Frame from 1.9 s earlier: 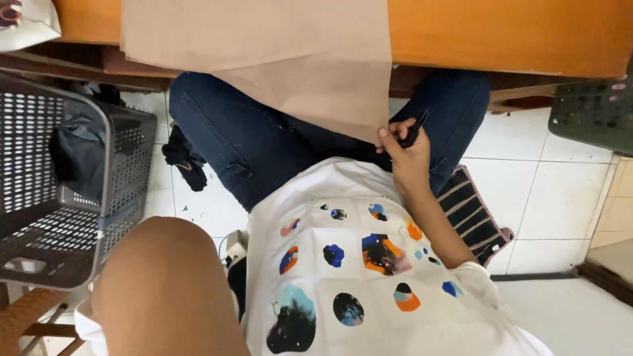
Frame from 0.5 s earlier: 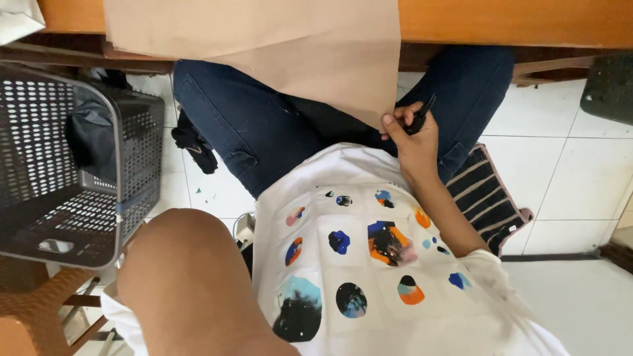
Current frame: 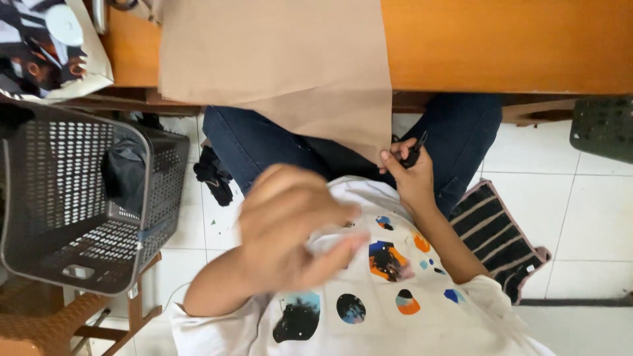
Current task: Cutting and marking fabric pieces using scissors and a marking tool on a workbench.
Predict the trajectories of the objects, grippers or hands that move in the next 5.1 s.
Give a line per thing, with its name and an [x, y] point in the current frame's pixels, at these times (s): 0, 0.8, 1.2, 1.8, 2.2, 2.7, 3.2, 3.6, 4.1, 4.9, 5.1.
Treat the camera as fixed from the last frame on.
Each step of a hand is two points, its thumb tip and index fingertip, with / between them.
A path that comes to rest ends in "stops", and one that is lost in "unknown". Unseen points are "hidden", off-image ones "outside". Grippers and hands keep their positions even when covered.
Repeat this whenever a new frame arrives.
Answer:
tan fabric piece: [315, 69] [298, 99] [287, 112] [288, 111] [290, 105] [297, 117] [347, 72] [353, 78] [360, 63] [345, 1] outside
black thread snips: [413, 153] [406, 160] [398, 140] [399, 147] [398, 146] [401, 145] [403, 148] [427, 149] [435, 157] [447, 126] [462, 107]
left hand: [399, 207]/[384, 214] [350, 139]/[339, 118] [363, 152]/[340, 139] [291, 124]/[269, 126] [295, 119]/[284, 118] [258, 94]/[225, 47] outside [404, 27]/outside [417, 14]/outside outside [411, 43]/outside
right hand: [384, 155]/[403, 160] [373, 170]/[396, 169] [370, 142]/[391, 146] [367, 148]/[388, 157] [368, 148]/[389, 154] [371, 144]/[390, 154] [378, 147]/[395, 155] [400, 147]/[418, 158] [399, 153]/[420, 165] [444, 125]/[433, 133] [456, 111]/[441, 117]

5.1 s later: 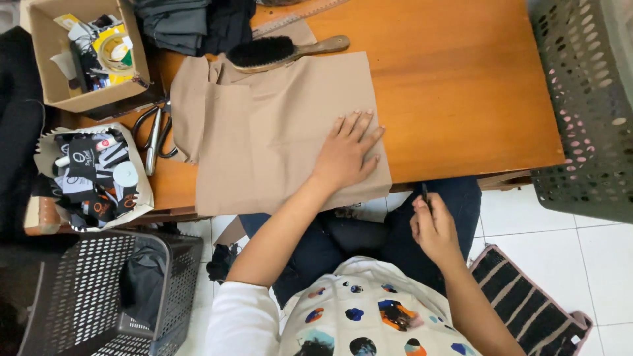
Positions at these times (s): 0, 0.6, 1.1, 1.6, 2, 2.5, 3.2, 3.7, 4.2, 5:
tan fabric piece: [316, 133] [312, 144] [299, 167] [296, 166] [303, 172] [313, 164] [328, 138] [332, 135] [328, 129] [326, 129]
black thread snips: [425, 196] [407, 152] [408, 149] [400, 142] [397, 147] [396, 143] [361, 71] [366, 71] [359, 84] [353, 85]
left hand: [377, 155]/[379, 126] [383, 197]/[365, 131] [359, 198]/[353, 165] [351, 185]/[348, 146] [342, 132]/[341, 123] [343, 94]/[339, 93] [305, 69]/[304, 64] [333, 71]/[329, 60] [325, 75]/[318, 57] [327, 68]/[307, 49]
right hand: [421, 200]/[413, 205] [392, 151]/[402, 144] [410, 152]/[409, 148] [395, 137]/[401, 133] [395, 144]/[395, 129] [391, 142]/[392, 129] [341, 92]/[341, 75] [346, 90]/[347, 72] [354, 68]/[345, 79] [344, 71]/[336, 93]

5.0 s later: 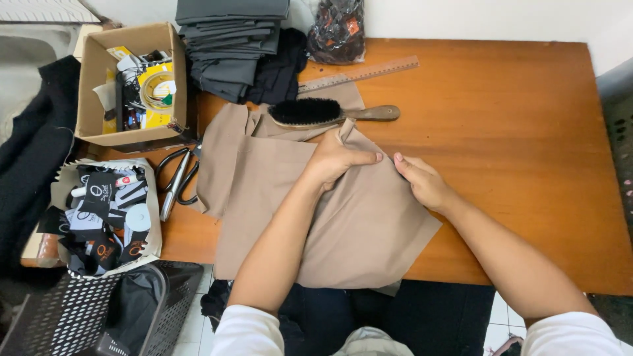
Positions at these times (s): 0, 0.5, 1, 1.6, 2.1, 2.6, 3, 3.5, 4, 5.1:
left hand: [377, 155]/[356, 125] [379, 156]/[356, 124] [377, 157]/[358, 128] [375, 159]/[361, 133] [375, 161]/[364, 139] [374, 163]/[366, 146] [376, 163]/[370, 147] [373, 163]/[367, 148] [377, 164]/[371, 147] [384, 162]/[362, 128]
right hand: [394, 155]/[380, 174] [390, 159]/[375, 173] [394, 157]/[376, 178] [387, 161]/[383, 165] [390, 157]/[376, 180] [390, 162]/[384, 170] [388, 159]/[376, 180] [391, 157]/[380, 182] [391, 160]/[383, 171] [396, 156]/[397, 170]

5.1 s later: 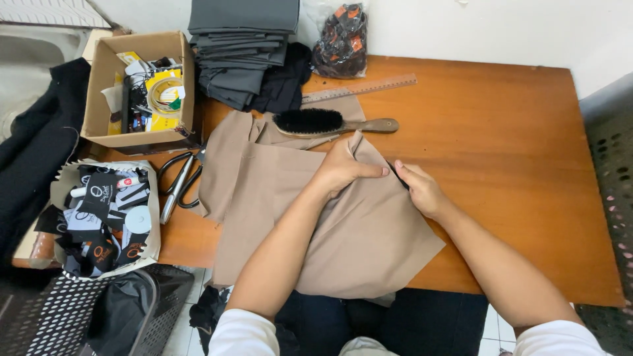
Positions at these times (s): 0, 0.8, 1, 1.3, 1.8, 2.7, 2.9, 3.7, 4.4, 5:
left hand: [387, 170]/[364, 138] [385, 172]/[376, 155] [386, 173]/[378, 156] [386, 174]/[376, 158] [385, 174]/[374, 159] [378, 169]/[371, 152] [382, 171]/[375, 153] [380, 171]/[372, 152] [382, 174]/[378, 156] [384, 177]/[380, 157]
right hand: [396, 166]/[396, 180] [388, 168]/[380, 174] [389, 168]/[383, 185] [393, 165]/[389, 191] [397, 166]/[389, 190] [397, 168]/[392, 174] [396, 167]/[390, 174] [399, 162]/[388, 186] [396, 165]/[391, 174] [393, 160]/[381, 183]

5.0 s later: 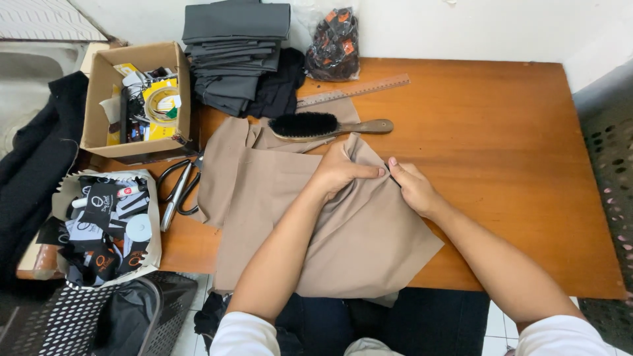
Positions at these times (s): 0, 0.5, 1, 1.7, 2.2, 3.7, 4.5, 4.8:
right hand: [387, 158]/[376, 181] [390, 159]/[380, 184] [387, 161]/[383, 172] [388, 158]/[379, 185] [388, 157]/[380, 178] [389, 156]/[380, 185] [391, 156]/[388, 179] [392, 158]/[390, 180]

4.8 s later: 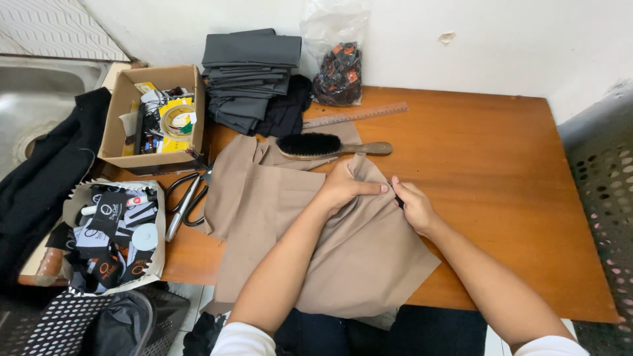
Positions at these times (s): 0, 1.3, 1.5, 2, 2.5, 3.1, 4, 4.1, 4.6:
black thread snips: [398, 198] hidden hidden [400, 200] [399, 200] [398, 196] [397, 188] [403, 187] [410, 179]
left hand: [389, 190]/[379, 175] [388, 192]/[380, 179] [387, 190]/[380, 179] [386, 188]/[380, 179] [386, 192]/[382, 180] [386, 190]/[382, 180] [384, 187]/[381, 179] [376, 183]/[375, 176] [381, 186]/[380, 178]
right hand: [392, 178]/[390, 199] [391, 176]/[389, 205] [389, 174]/[383, 205] [392, 178]/[387, 188] [392, 178]/[387, 190] [389, 178]/[385, 199] [399, 170]/[390, 194] [409, 165]/[391, 186] [390, 179]/[390, 180]

